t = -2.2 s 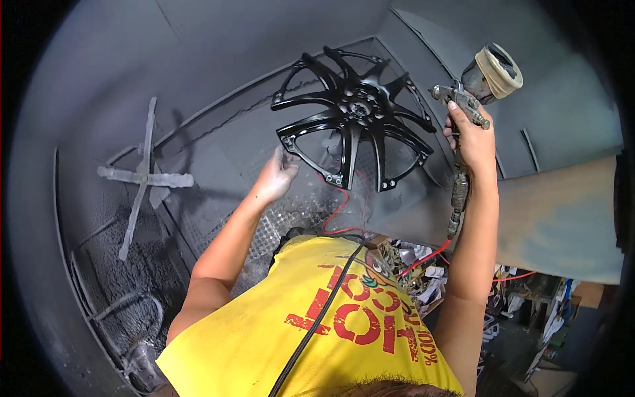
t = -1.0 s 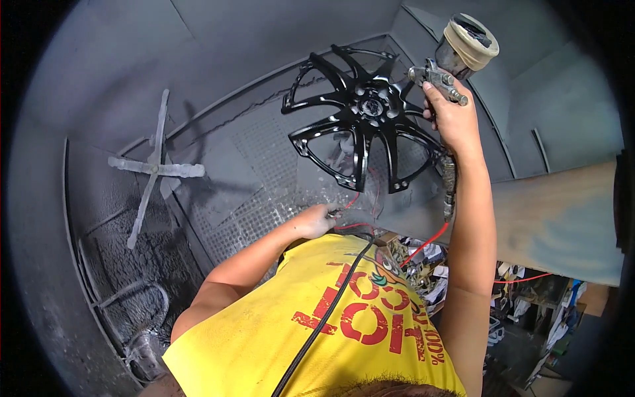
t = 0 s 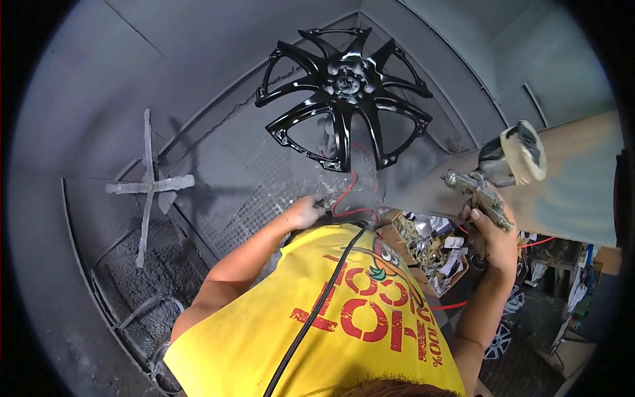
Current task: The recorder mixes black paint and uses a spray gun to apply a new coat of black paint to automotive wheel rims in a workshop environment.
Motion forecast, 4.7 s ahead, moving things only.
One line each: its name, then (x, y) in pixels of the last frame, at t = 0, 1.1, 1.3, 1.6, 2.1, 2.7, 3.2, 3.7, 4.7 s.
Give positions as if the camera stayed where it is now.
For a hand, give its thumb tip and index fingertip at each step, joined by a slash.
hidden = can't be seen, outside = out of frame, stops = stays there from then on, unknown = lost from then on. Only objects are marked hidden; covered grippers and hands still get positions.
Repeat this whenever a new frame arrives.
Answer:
black spoked wheel cover: (347, 84) (344, 83) (342, 81) (330, 86) (330, 86) (339, 86) (340, 82) stops
metal spray gun with paint cup and air hose: (484, 187) (468, 127) (458, 123) (410, 173) (457, 167) (500, 202) (491, 218) (455, 220) (469, 228)
left hand: (324, 211)/(325, 202) (304, 166)/(296, 151) (330, 196)/(330, 167) (332, 208)/(335, 191) (327, 209)/(330, 193) (273, 161)/(271, 144) (289, 167)/(287, 150) (333, 194)/(332, 166) (343, 220)/(349, 209)
right hand: (473, 212)/(474, 181) (457, 139)/(461, 112) (445, 140)/(448, 110) (399, 207)/(398, 162) (439, 193)/(446, 155) (485, 216)/(495, 193) (473, 231)/(485, 210) (443, 246)/(450, 213) (455, 249)/(455, 239)

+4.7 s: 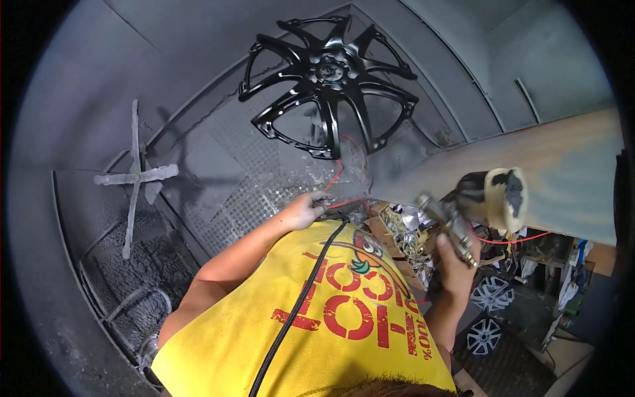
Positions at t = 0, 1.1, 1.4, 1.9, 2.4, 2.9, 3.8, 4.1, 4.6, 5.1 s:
metal spray gun with paint cup and air hose: (454, 217) (446, 131) (402, 95) (404, 134) (497, 140) (353, 266) (185, 361) (134, 327) (134, 336) (133, 328)
left hand: (325, 209)/(331, 198) (298, 173)/(302, 160) (294, 180)/(298, 171) (271, 191)/(270, 184) (299, 316)/(298, 318) (301, 330)/(298, 330) (329, 366)/(331, 363) (346, 346)/(349, 343) (346, 330)/(344, 329) (310, 383)/(312, 381)
right hand: (439, 238)/(440, 229) (442, 160)/(455, 137) (420, 138)/(431, 112) (412, 177)/(406, 135) (467, 137)/(470, 116) (344, 259)/(333, 237) (195, 361)/(192, 355) (132, 342)/(139, 339) (142, 354)/(142, 338) (149, 347)/(150, 337)

